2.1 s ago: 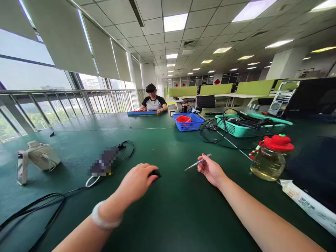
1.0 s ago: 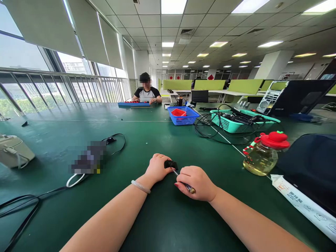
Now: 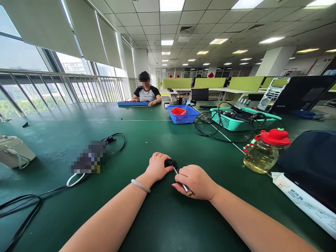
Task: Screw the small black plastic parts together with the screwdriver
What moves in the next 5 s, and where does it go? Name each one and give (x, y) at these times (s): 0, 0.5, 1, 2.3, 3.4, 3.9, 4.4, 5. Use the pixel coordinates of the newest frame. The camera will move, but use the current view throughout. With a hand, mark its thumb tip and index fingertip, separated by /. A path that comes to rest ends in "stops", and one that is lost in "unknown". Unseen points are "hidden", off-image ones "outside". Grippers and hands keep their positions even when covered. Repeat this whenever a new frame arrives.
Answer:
slim screwdriver with clear handle: (182, 181) (182, 182) (181, 181) (183, 178) (184, 178) (191, 162) (193, 161) (185, 176)
right hand: (174, 183)/(180, 184) (175, 183)/(181, 186) (175, 182)/(181, 185) (177, 176)/(181, 180) (178, 175)/(181, 181) (189, 154)/(191, 164) (190, 152)/(192, 163) (180, 173)/(182, 180)

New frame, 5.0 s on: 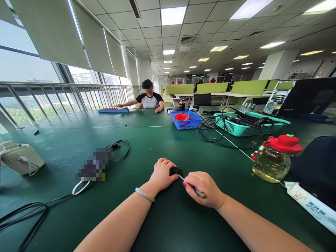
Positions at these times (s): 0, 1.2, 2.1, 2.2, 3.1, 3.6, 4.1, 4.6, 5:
slim screwdriver with clear handle: (191, 185) (186, 191) (188, 190) (188, 190) (193, 180) (199, 167) (196, 166) (196, 167) (195, 172)
black plastic housing: (175, 172) (175, 170) (175, 170) (174, 170) (175, 170) (177, 175) stops
left hand: (178, 176)/(177, 169) (176, 173)/(175, 167) (176, 174)/(174, 167) (176, 174)/(174, 168) (178, 175)/(175, 168) (183, 184)/(181, 174) (185, 188)/(183, 176) (185, 190)/(183, 177) (181, 183)/(182, 174)
right hand: (186, 182)/(188, 189) (181, 191)/(186, 194) (182, 189)/(186, 193) (182, 188)/(187, 192) (187, 177)/(189, 184) (198, 156)/(199, 167) (197, 157)/(198, 160) (198, 157)/(203, 163) (197, 159)/(199, 163)

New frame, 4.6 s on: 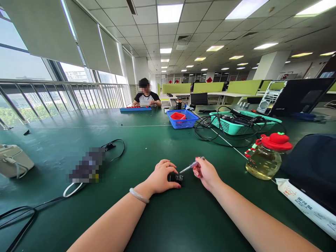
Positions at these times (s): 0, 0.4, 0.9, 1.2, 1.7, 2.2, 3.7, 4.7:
slim screwdriver with clear handle: (191, 166) (190, 171) (191, 168) (186, 175) (191, 163) (185, 179) (200, 160) (197, 161)
black plastic housing: (174, 177) (173, 175) (172, 173) (173, 173) (174, 173) (175, 173) (174, 173) (104, 205)
small black plastic insert: (180, 178) (178, 180) (180, 189) (180, 189) (180, 189) (180, 189) (180, 189) hidden
left hand: (180, 189)/(178, 176) (177, 182)/(177, 173) (177, 181)/(173, 169) (177, 182)/(173, 169) (179, 181)/(175, 170) (179, 181)/(175, 171) (178, 174)/(178, 165) (114, 207)/(111, 204)
right hand: (193, 156)/(198, 162) (191, 158)/(194, 162) (192, 162)/(193, 165) (184, 175)/(185, 179) (192, 156)/(193, 160) (183, 179)/(183, 180) (205, 150)/(207, 157) (202, 152)/(205, 159)

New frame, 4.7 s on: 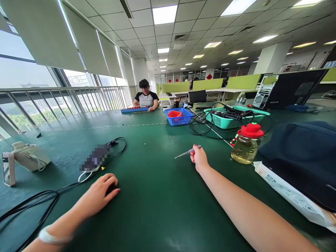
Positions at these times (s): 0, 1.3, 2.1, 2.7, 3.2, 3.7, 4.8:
black plastic housing: (110, 188) (88, 185) (86, 190) (89, 191) (82, 190) hidden (87, 195)
small black plastic insert: hidden (96, 189) (94, 190) (91, 192) (88, 193) (88, 193) hidden
left hand: (119, 189)/(116, 188) (92, 184)/(92, 180) (90, 191)/(90, 187) (94, 192)/(96, 184) (79, 191)/(83, 184) unknown

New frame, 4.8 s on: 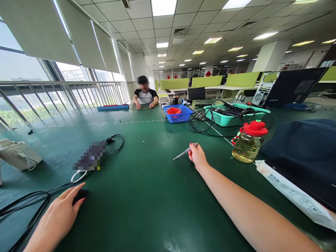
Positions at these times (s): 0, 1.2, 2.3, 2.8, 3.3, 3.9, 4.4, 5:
slim screwdriver with clear handle: (186, 151) (192, 157) (186, 157) (183, 155) (178, 164) (176, 168) (176, 170) (175, 171)
black plastic housing: (80, 196) (170, 162) stops
left hand: (81, 192)/(82, 183) (171, 165)/(173, 153) (171, 166)/(170, 159) stops
right hand: (188, 143)/(190, 147) (190, 140)/(193, 149) (193, 140)/(186, 151) (185, 144)/(184, 155) (177, 162)/(177, 167) (173, 168)/(173, 172) (172, 169)/(173, 173) (170, 171)/(173, 174)

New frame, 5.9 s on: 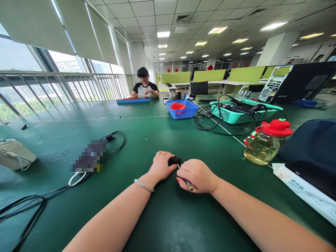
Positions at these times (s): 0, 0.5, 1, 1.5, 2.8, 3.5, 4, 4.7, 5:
slim screwdriver with clear handle: (185, 178) (186, 174) (187, 173) (186, 176) (188, 173) (184, 176) (186, 172) (189, 170) (189, 170)
right hand: (179, 177)/(183, 180) (181, 172)/(183, 177) (182, 170)/(185, 176) (179, 174)/(183, 178) (183, 170)/(187, 176) (176, 180)/(182, 178) (178, 171)/(184, 175) (184, 167)/(185, 174) (184, 167)/(185, 174)

